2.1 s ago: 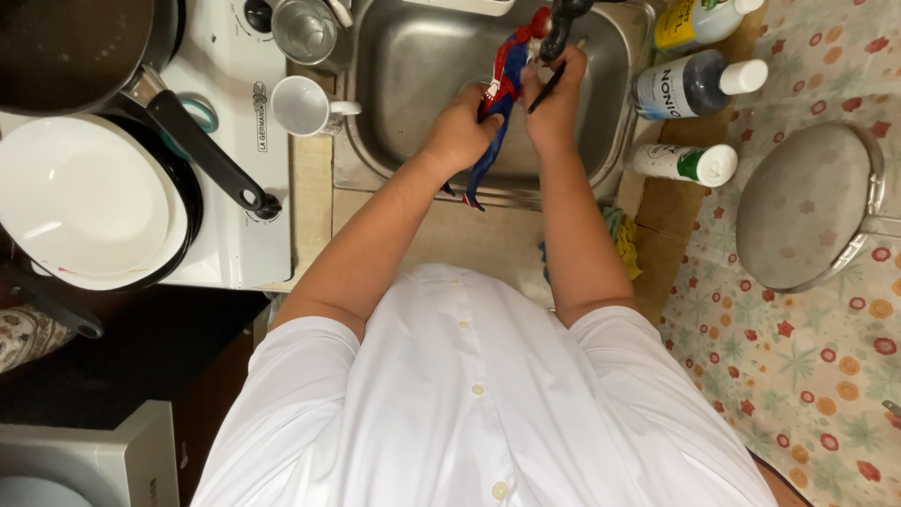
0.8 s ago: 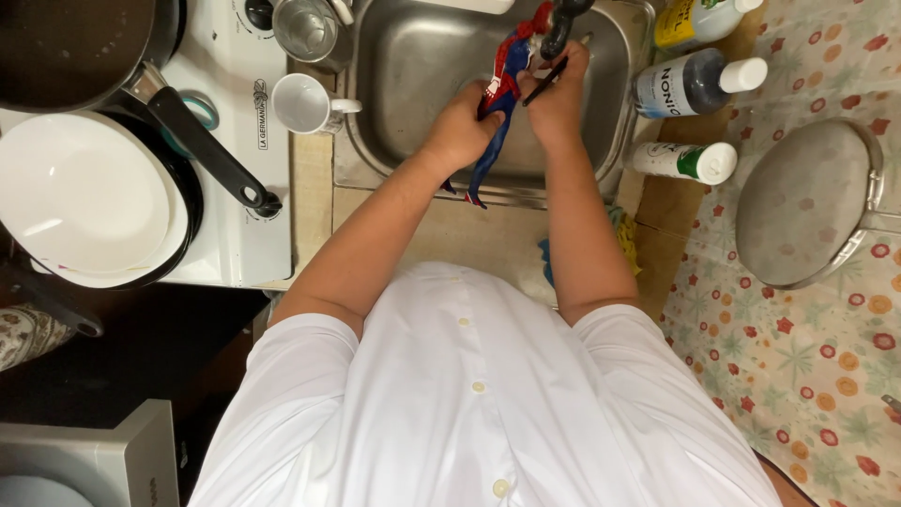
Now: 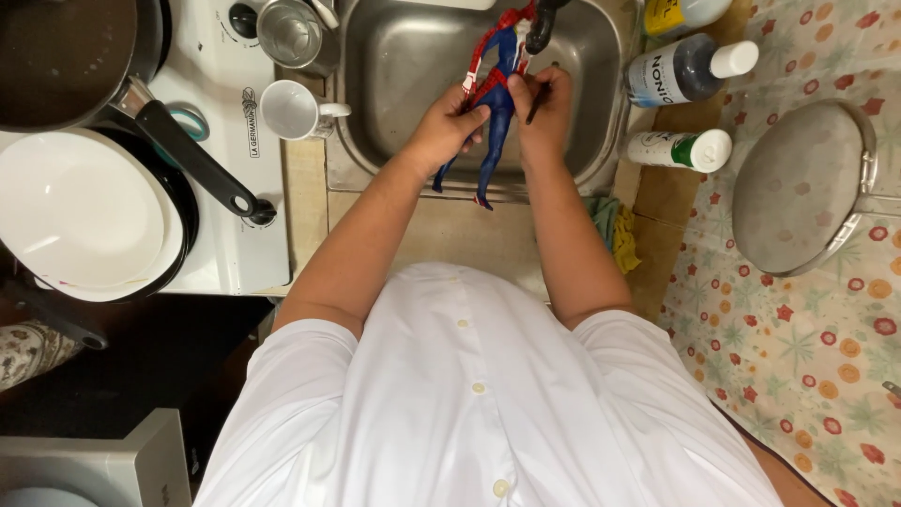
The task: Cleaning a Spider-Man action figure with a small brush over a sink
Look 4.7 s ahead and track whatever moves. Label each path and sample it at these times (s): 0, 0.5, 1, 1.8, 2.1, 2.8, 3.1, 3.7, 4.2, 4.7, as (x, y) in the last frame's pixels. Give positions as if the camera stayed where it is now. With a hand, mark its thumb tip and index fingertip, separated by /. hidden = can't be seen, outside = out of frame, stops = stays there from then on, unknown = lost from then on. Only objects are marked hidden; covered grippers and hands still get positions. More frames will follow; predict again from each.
Spider-Man action figure: (501, 82) (503, 80) (504, 80) (499, 76) (499, 78) (498, 89) (497, 89) (496, 91) (500, 94) (504, 100)
small black-handled brush: (538, 97) (545, 82) (569, 113) (566, 110) (568, 110) (566, 104) (566, 104) (567, 102) (610, 99) (592, 65)
right hand: (514, 78)/(536, 81) (515, 65)/(541, 70) (540, 98)/(536, 87) (543, 96)/(534, 90) (540, 95)/(532, 88) (533, 92)/(525, 88) (536, 87)/(528, 79) (539, 88)/(529, 82) (577, 76)/(573, 65) (550, 73)/(546, 79)

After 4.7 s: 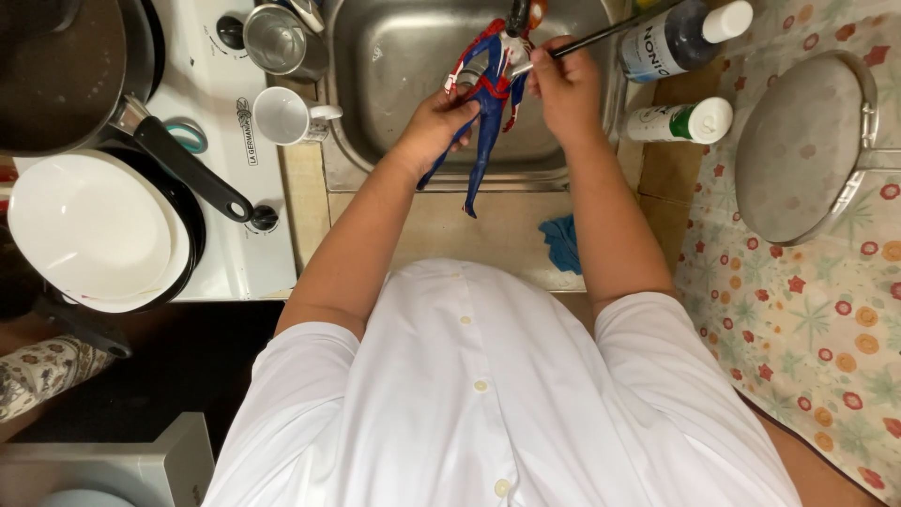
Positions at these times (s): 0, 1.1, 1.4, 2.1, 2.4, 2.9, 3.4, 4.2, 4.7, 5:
small black-handled brush: (580, 42) (574, 30) (559, 30) (560, 22) (562, 19) (556, 26) (557, 27) (582, 63) (540, 81) (541, 74)
left hand: (477, 103)/(475, 99) (478, 105)/(477, 93) (480, 107)/(478, 100) (475, 96)/(475, 90) stops
right hand: (538, 56)/(534, 62) (545, 36)/(545, 47) (522, 47)/(521, 55) (529, 33)/(527, 48) (535, 24)/(534, 42) (531, 31)/(531, 44) (528, 34)/(526, 46) (554, 52)/(547, 45) (505, 75)/(525, 55) (505, 73)/(524, 52)

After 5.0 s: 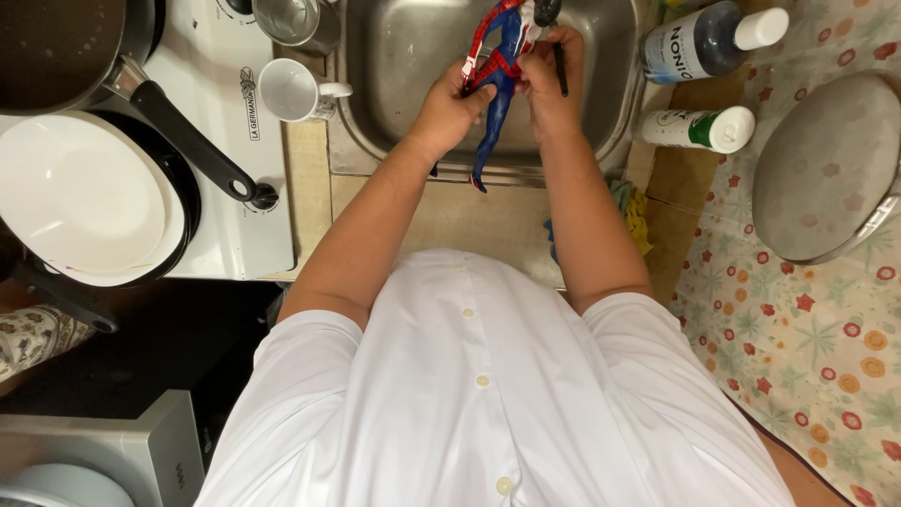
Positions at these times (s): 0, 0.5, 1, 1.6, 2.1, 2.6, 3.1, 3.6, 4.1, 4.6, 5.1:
small black-handled brush: (560, 66) (559, 64) (561, 65) (559, 65) (560, 64) (558, 64) (558, 65) (558, 66) (558, 69) (558, 70) (582, 95)
left hand: (493, 88)/(491, 71) (492, 88)/(490, 73) (495, 88)/(493, 75) (493, 87)/(491, 76) (494, 87)/(492, 76) (494, 86)/(493, 74) (495, 87)/(493, 76) (495, 87)/(493, 74) (495, 87)/(492, 73) (494, 87)/(493, 75) (479, 92)/(479, 85)
right hand: (523, 62)/(545, 41) (525, 66)/(544, 38) (529, 59)/(548, 34) (529, 62)/(547, 35) (527, 58)/(547, 36) (527, 61)/(547, 37) (527, 61)/(547, 36) (528, 63)/(547, 37) (527, 56)/(547, 39) (526, 53)/(549, 41) (571, 65)/(574, 62)

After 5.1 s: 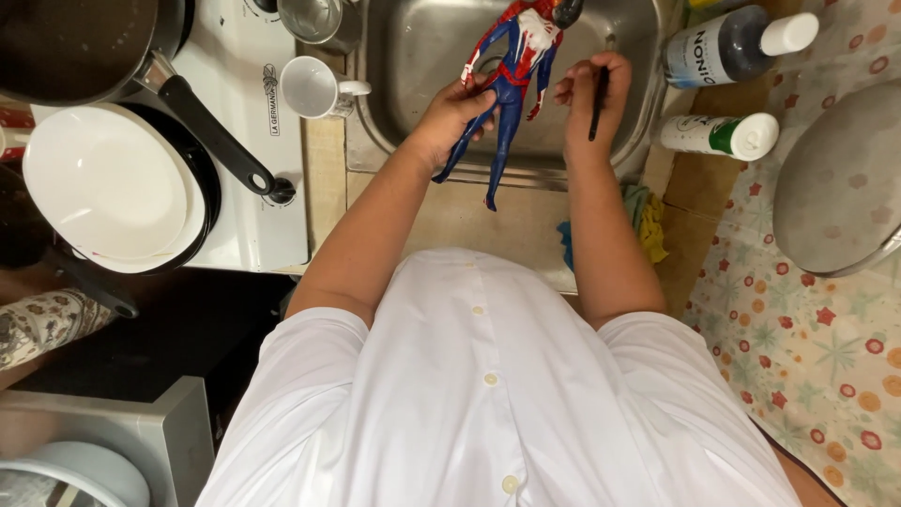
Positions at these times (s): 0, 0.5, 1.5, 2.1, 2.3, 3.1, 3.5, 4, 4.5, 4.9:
small black-handled brush: (598, 99) (602, 116) (570, 92) (576, 91) (579, 90) (581, 79) stops
left hand: (495, 94)/(494, 86) (510, 97)/(512, 83) (498, 113)/(496, 86) (497, 108)/(497, 82) (494, 108)/(494, 86) (490, 105)/(492, 76) stops
right hand: (588, 68)/(592, 65) (598, 71)/(579, 70) (552, 72)/(549, 57) (554, 70)/(548, 58) (551, 71)/(546, 64) (551, 65)/(546, 61) (555, 65)/(547, 56) (550, 67)/(544, 57) (559, 56)/(554, 45) (557, 63)/(551, 53)

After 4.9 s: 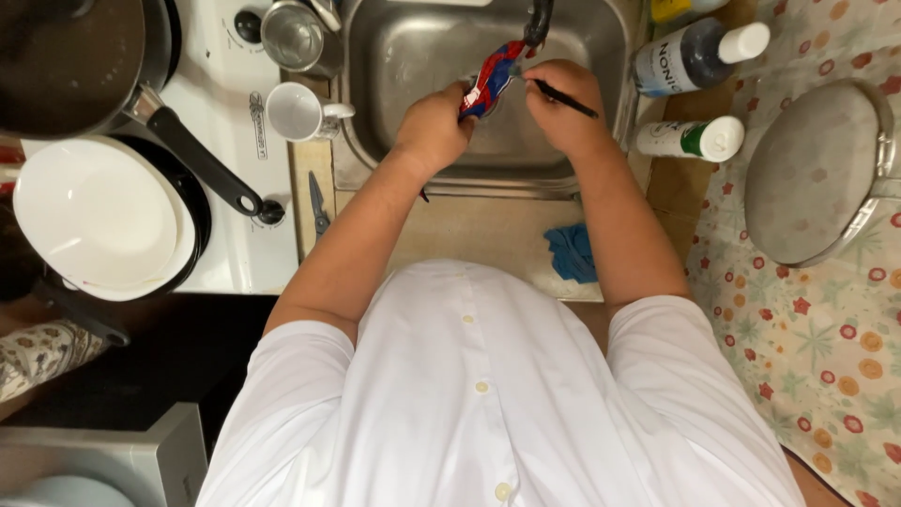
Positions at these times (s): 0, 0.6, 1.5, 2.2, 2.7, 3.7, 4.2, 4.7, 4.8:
Spider-Man action figure: (483, 93) (481, 97) (472, 109) (476, 99) (489, 94) (491, 96) stops
small black-handled brush: (558, 96) (550, 100) (556, 120) (573, 107) (539, 83) (545, 71) (546, 68) (551, 79) (553, 86)
left hand: (470, 120)/(470, 92) (468, 123)/(469, 102) (460, 134)/(463, 112) (462, 126)/(465, 99) (479, 123)/(476, 92) (480, 125)/(480, 95) (481, 127)/(479, 90) (474, 121)/(478, 105) (474, 120)/(474, 102)
right hand: (531, 81)/(524, 73) (524, 92)/(517, 89) (524, 103)/(522, 91) (542, 77)/(537, 73) (520, 61)/(539, 66) (522, 75)/(544, 65) (525, 74)/(546, 62) (527, 75)/(548, 70) (529, 80)/(547, 76)

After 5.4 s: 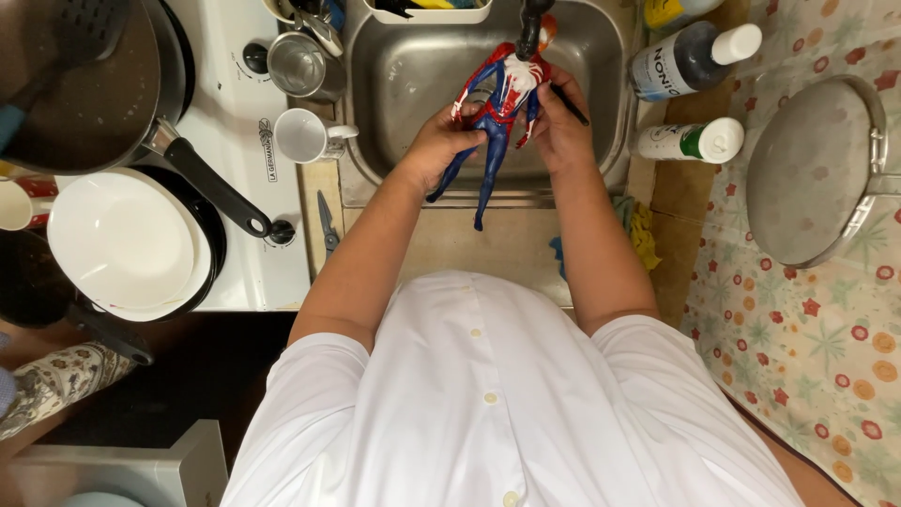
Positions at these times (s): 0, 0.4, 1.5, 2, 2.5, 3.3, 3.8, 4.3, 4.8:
Spider-Man action figure: (501, 113) (509, 114) (510, 90) (491, 94) (500, 90) (499, 86) (495, 85) (478, 105) (472, 108)
small black-handled brush: (566, 101) (572, 103) (566, 92) (600, 119) (544, 125) (551, 115) (568, 112) (620, 122) (615, 124)
left hand: (486, 135)/(480, 112) (495, 105)/(492, 96) (507, 129)/(495, 109) (484, 144)/(455, 101) (494, 140)/(466, 96) (494, 134)/(464, 96) (490, 131)/(458, 92) (466, 157)/(442, 106) (455, 160)/(428, 110)
right hand: (541, 85)/(541, 72) (548, 85)/(552, 77) (554, 71)/(558, 64) (580, 100)/(582, 84) (523, 113)/(516, 100) (531, 101)/(524, 88) (551, 95)/(544, 81) (603, 99)/(597, 98) (595, 100)/(592, 97)

